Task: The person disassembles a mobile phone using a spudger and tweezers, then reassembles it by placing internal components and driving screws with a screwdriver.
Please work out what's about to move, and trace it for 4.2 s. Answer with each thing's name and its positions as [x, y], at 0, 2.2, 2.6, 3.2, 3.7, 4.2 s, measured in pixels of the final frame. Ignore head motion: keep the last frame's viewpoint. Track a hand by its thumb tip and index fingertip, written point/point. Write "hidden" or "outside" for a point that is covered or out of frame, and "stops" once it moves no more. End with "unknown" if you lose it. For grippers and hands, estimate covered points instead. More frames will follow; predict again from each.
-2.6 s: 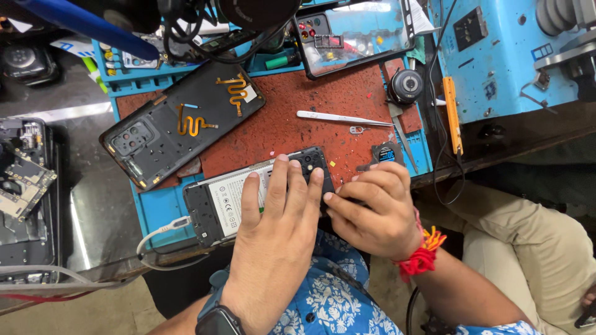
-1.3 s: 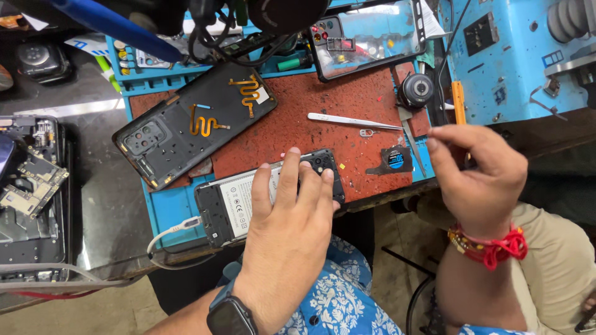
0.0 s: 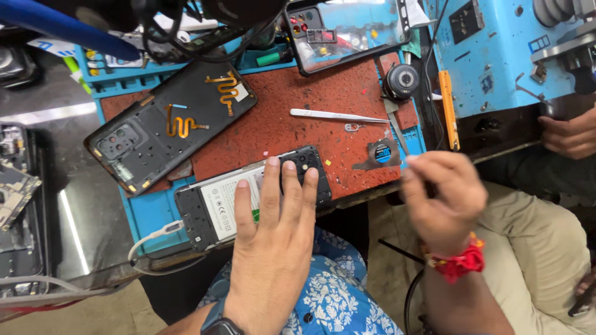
red precision screwdriver: hidden [330, 40] [330, 40] [296, 26] outside outside
small silver battery with yellow tape: hidden [303, 49] [303, 49] [302, 46] outside outside

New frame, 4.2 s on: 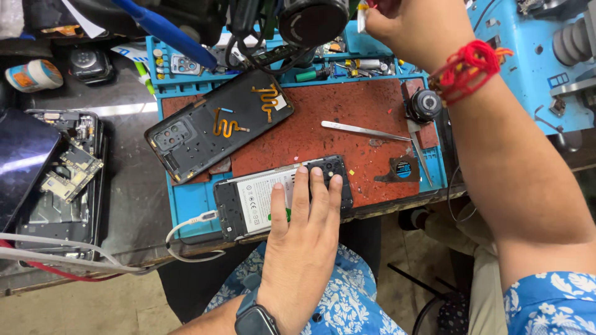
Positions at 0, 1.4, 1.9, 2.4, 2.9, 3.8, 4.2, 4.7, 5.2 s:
black phone back cover: [219, 125] [254, 121] [282, 122] stops
red precision screwdriver: [374, 5] [330, 129] [366, 151] [357, 185] [332, 178] [349, 191] [374, 173] [395, 118] [388, 129]
black motherboard cover plate: [335, 177] [335, 177] [335, 177] [333, 187] [335, 189] [330, 181] [344, 152] [377, 97] [381, 106]
orange flex cable with blue tip: [226, 125] [226, 125] [226, 125] [226, 125] [226, 125] [226, 125] [226, 125] [283, 126] [291, 121]
small silver battery with yellow tape: [361, 17] [362, 36] stops
right hand: [372, 13]/[378, 8] [324, 129]/[325, 120] [356, 153]/[350, 143] [342, 217]/[334, 164] [328, 222]/[316, 156] [341, 202]/[341, 181] [355, 161]/[363, 154] [382, 109]/[388, 102] [371, 136]/[379, 117]

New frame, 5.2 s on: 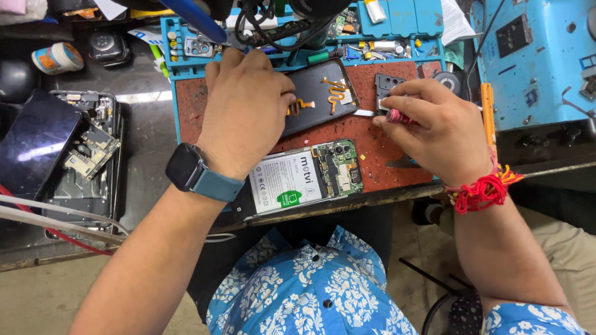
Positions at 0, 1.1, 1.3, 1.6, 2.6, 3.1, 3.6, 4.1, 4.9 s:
red precision screwdriver: [397, 116] [388, 172] [375, 183] [351, 193] [337, 193] [335, 193] [396, 175] [463, 135] [408, 154]
black motherboard cover plate: [389, 92] [389, 104] [389, 104] [389, 104] [389, 104] [389, 104] [389, 104] [389, 104] [379, 142]
orange flex cable with blue tip: [298, 106] [303, 166] [304, 167] [302, 167] [302, 165] [298, 160] [293, 154] stops
left hand: [290, 98]/[290, 92] [291, 155]/[287, 154] [292, 154]/[288, 154] [292, 154]/[290, 155] [294, 159]/[294, 150] [293, 179]/[311, 158] [293, 186]/[308, 159] [318, 222]/[318, 192] [321, 225]/[316, 186]
right hand: [378, 122]/[387, 103] [371, 170]/[375, 150] [362, 180]/[363, 163] [340, 191]/[336, 169] [334, 193]/[322, 167] [335, 195]/[322, 168] [376, 167]/[375, 145] [411, 145]/[423, 95] [381, 175]/[378, 131]

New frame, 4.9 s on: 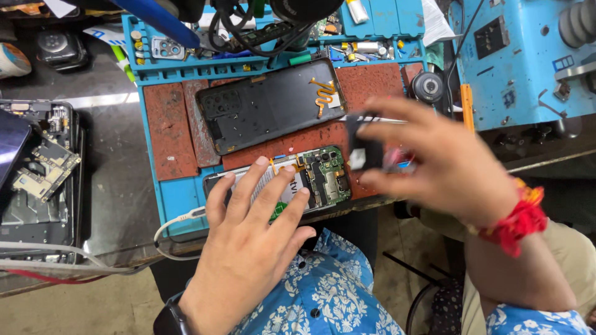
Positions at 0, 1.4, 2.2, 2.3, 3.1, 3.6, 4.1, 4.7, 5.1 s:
red precision screwdriver: [396, 156] [353, 197] [357, 202] [360, 204] [363, 216] [363, 226] [359, 234] [361, 233] [356, 219]
black motherboard cover plate: [365, 142] [321, 181] [324, 179] stops
left hand: [309, 235]/[302, 194] [314, 223]/[308, 186] [314, 219]/[310, 182] [309, 222]/[317, 182] [304, 223]/[321, 181] [306, 226]/[321, 181] [303, 224]/[322, 183] [306, 227]/[321, 183] [312, 229]/[319, 183]
right hand: [369, 178]/[364, 132] [338, 216]/[326, 174] [336, 213]/[331, 176] [335, 214]/[334, 176] [339, 216]/[343, 188] [344, 214]/[346, 200] [355, 220]/[338, 206] [341, 220]/[343, 205] [331, 217]/[355, 201]

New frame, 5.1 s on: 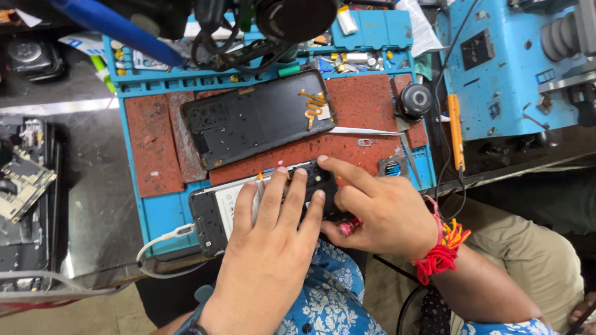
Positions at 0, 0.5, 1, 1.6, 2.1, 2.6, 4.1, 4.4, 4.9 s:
red precision screwdriver: [350, 226] [451, 177] [342, 129] [303, 114] [294, 117] [329, 113] [351, 148] stops
right hand: [326, 224]/[350, 209] [508, 131]/[458, 145] [343, 133]/[351, 116] [300, 120]/[308, 102] [290, 121]/[297, 103] [331, 113]/[341, 101] [355, 145]/[365, 132] stops

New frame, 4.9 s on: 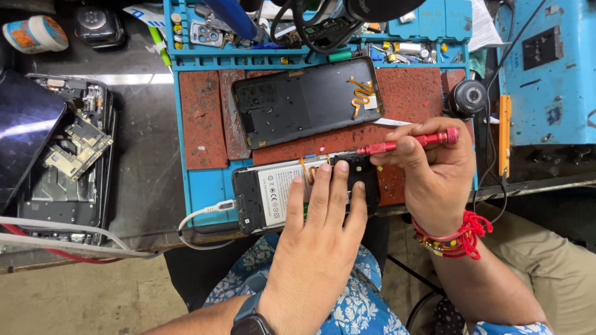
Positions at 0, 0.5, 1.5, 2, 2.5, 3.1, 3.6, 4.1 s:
red precision screwdriver: [402, 143] [404, 145] hidden hidden hidden [375, 100] [348, 87] [358, 85]
right hand: [408, 141]/[418, 129] [409, 143]/[423, 134] [352, 172]/[359, 147] [353, 162]/[365, 137] [346, 165]/[356, 136] [351, 106]/[381, 81] [334, 89]/[360, 66] [342, 87]/[374, 64]

